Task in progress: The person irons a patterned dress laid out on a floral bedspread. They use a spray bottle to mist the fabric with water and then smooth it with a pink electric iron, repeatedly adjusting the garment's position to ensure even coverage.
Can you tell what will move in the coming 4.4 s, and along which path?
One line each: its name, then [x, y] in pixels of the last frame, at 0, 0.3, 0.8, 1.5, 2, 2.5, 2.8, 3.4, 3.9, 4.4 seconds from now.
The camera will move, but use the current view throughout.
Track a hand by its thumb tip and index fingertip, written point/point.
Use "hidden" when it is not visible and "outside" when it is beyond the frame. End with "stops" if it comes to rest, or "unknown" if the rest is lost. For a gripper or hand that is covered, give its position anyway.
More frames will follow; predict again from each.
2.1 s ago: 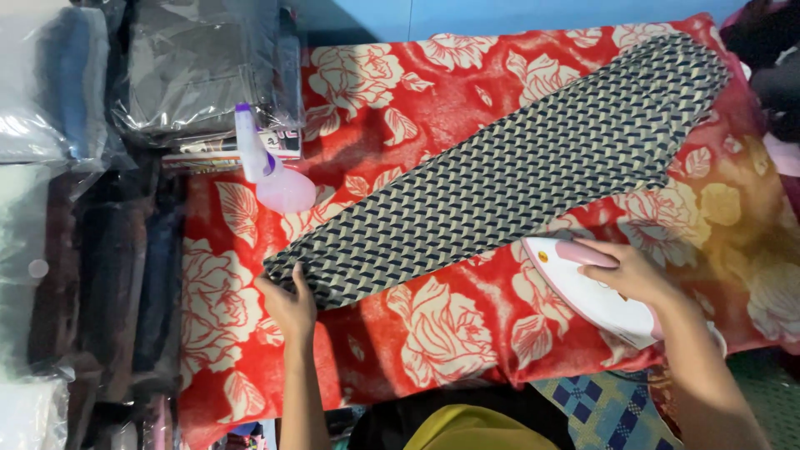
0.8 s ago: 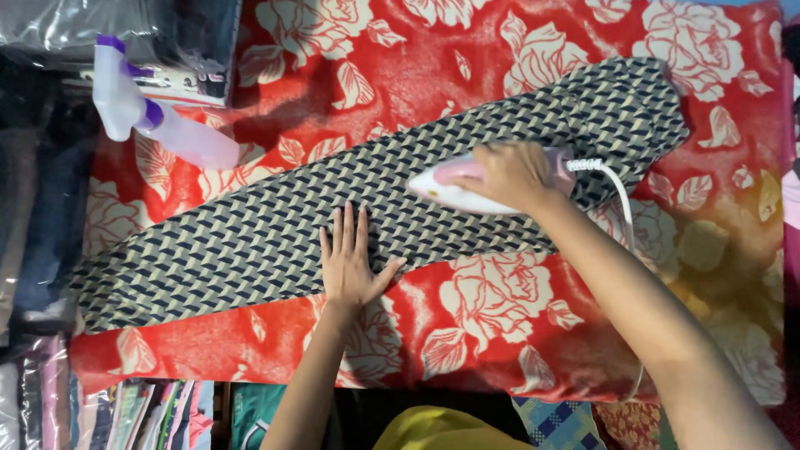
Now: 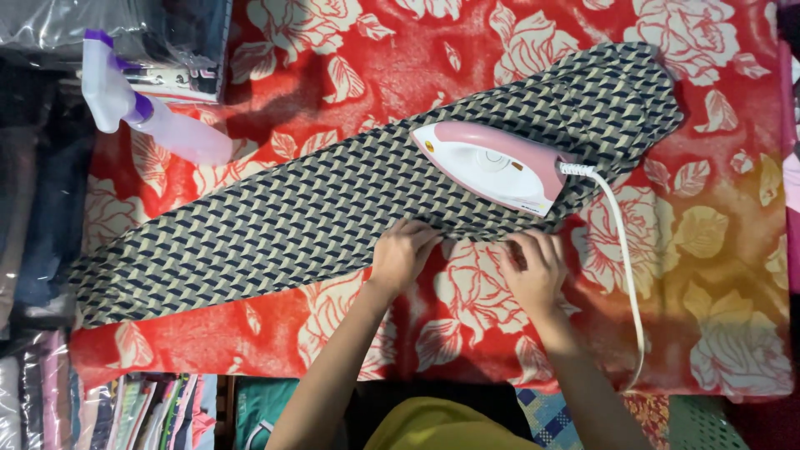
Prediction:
pink and white electric iron: [494, 166] [494, 166] [494, 166] [494, 166] [494, 166] [489, 201] [497, 208] [481, 200] [454, 182] [422, 178]
left hand: [437, 238]/[437, 235] [436, 229]/[432, 230] [455, 262]/[455, 260] [431, 260]/[428, 260] [492, 289]/[485, 237] [445, 272]/[424, 244] [363, 233]/[326, 194] [346, 235]/[320, 196] [339, 235]/[307, 199] [315, 214]/[293, 184]
right hand: [500, 242]/[509, 237] [464, 219]/[463, 219] [543, 226]/[551, 231] [545, 239]/[543, 228] [520, 209]/[519, 209] [433, 220]/[469, 196] [443, 228]/[476, 203] [422, 200]/[460, 178] [393, 163]/[430, 160] [355, 171]/[398, 156]

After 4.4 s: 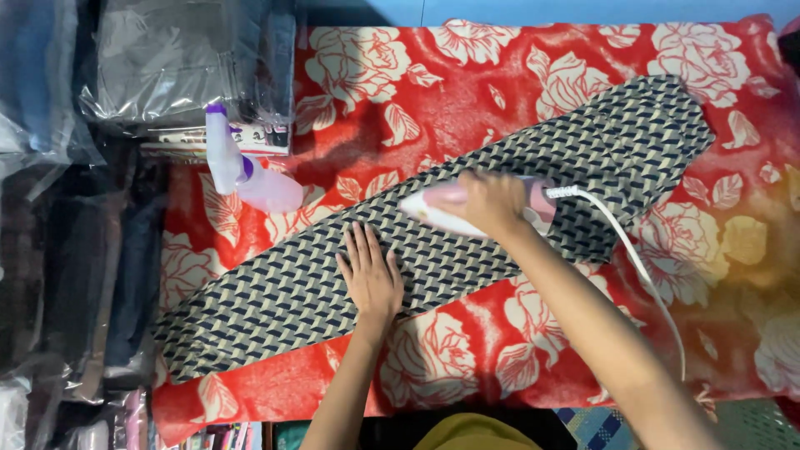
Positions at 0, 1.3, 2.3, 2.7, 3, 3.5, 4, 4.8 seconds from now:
pink and white electric iron: [481, 207] [577, 189] [539, 218] [510, 200] [517, 188] [497, 209] [515, 228] [574, 227]
left hand: [390, 251]/[367, 225] [459, 246]/[435, 208] [440, 238]/[418, 207] [440, 235]/[419, 206] [440, 235]/[420, 205] [435, 235]/[418, 206] [435, 231]/[419, 203] [441, 234]/[418, 203]
right hand: [431, 208]/[467, 191] [551, 151]/[585, 153] [551, 163]/[552, 171] [543, 136]/[550, 143] [565, 121]/[565, 128] [532, 149]/[553, 145] [563, 168]/[561, 176] [650, 181]/[648, 190]

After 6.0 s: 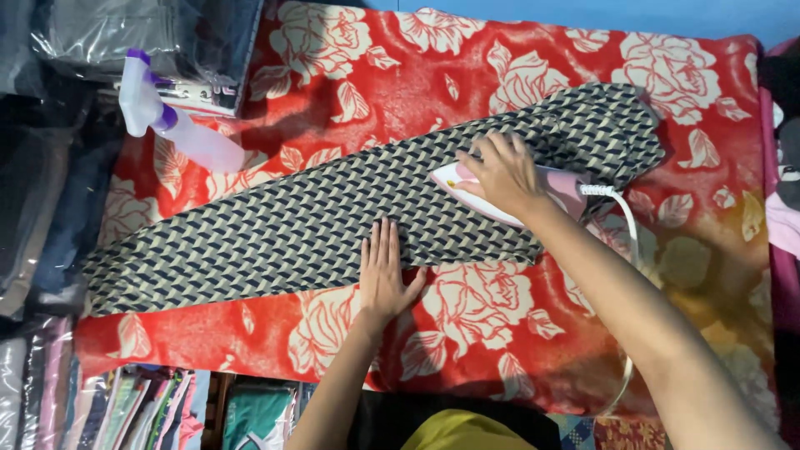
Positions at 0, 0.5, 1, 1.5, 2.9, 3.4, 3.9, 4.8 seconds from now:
pink and white electric iron: [515, 195] [506, 192] [506, 192] [506, 192] [537, 222] [590, 258] stops
left hand: [427, 272]/[394, 224] [419, 262]/[413, 236] [422, 268]/[423, 258] [456, 268]/[462, 257] [490, 296]/[485, 258] [495, 293]/[489, 259] [497, 290]/[491, 257] [434, 276]/[429, 239]
right hand: [456, 182]/[461, 157] [493, 245]/[493, 246] [463, 253]/[465, 252] [485, 251]/[486, 249] [546, 219]/[551, 189] [533, 161]/[533, 148] [538, 125]/[550, 128] [532, 201]/[533, 191]

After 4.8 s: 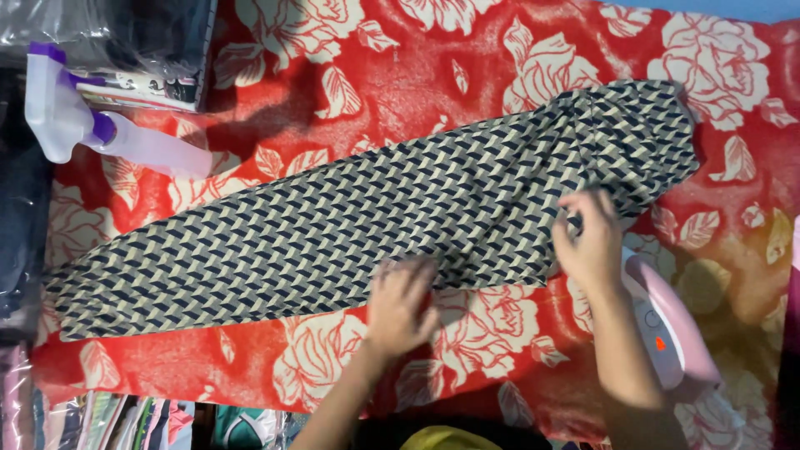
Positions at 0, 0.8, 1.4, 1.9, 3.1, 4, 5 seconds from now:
black and cream patterned garment: [394, 219] [371, 216] [382, 210] [380, 223] [380, 223] [380, 223] [403, 215]
pink and white electric iron: [662, 328] [662, 328] [662, 328] [662, 328] [614, 299] [567, 234] [709, 314]
left hand: [441, 305]/[437, 261] [104, 261]/[49, 300] [113, 235]/[75, 254] [445, 276]/[428, 220] [400, 251]/[369, 205] [390, 240]/[359, 199] [241, 227]/[219, 184]
right hand: [556, 216]/[558, 206] [534, 261]/[539, 257] [537, 273]/[540, 248] [511, 251]/[538, 220] [622, 258]/[650, 242] [552, 174]/[587, 175] [675, 199]/[687, 191]

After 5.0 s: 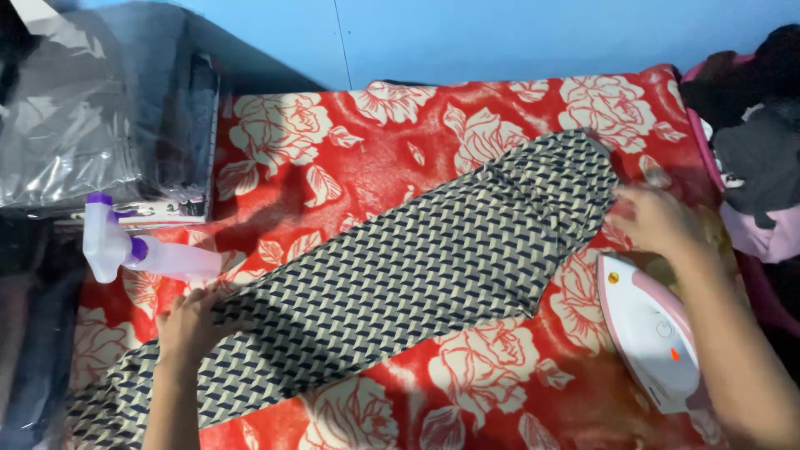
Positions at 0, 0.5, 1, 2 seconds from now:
black and cream patterned garment: [394, 281] [408, 271] [463, 175] [464, 238]
left hand: [249, 326]/[224, 291] [164, 371]/[146, 357] [185, 361]/[182, 362] [195, 367]/[197, 393]
right hand: [608, 218]/[615, 209] [576, 153]/[565, 143] unknown

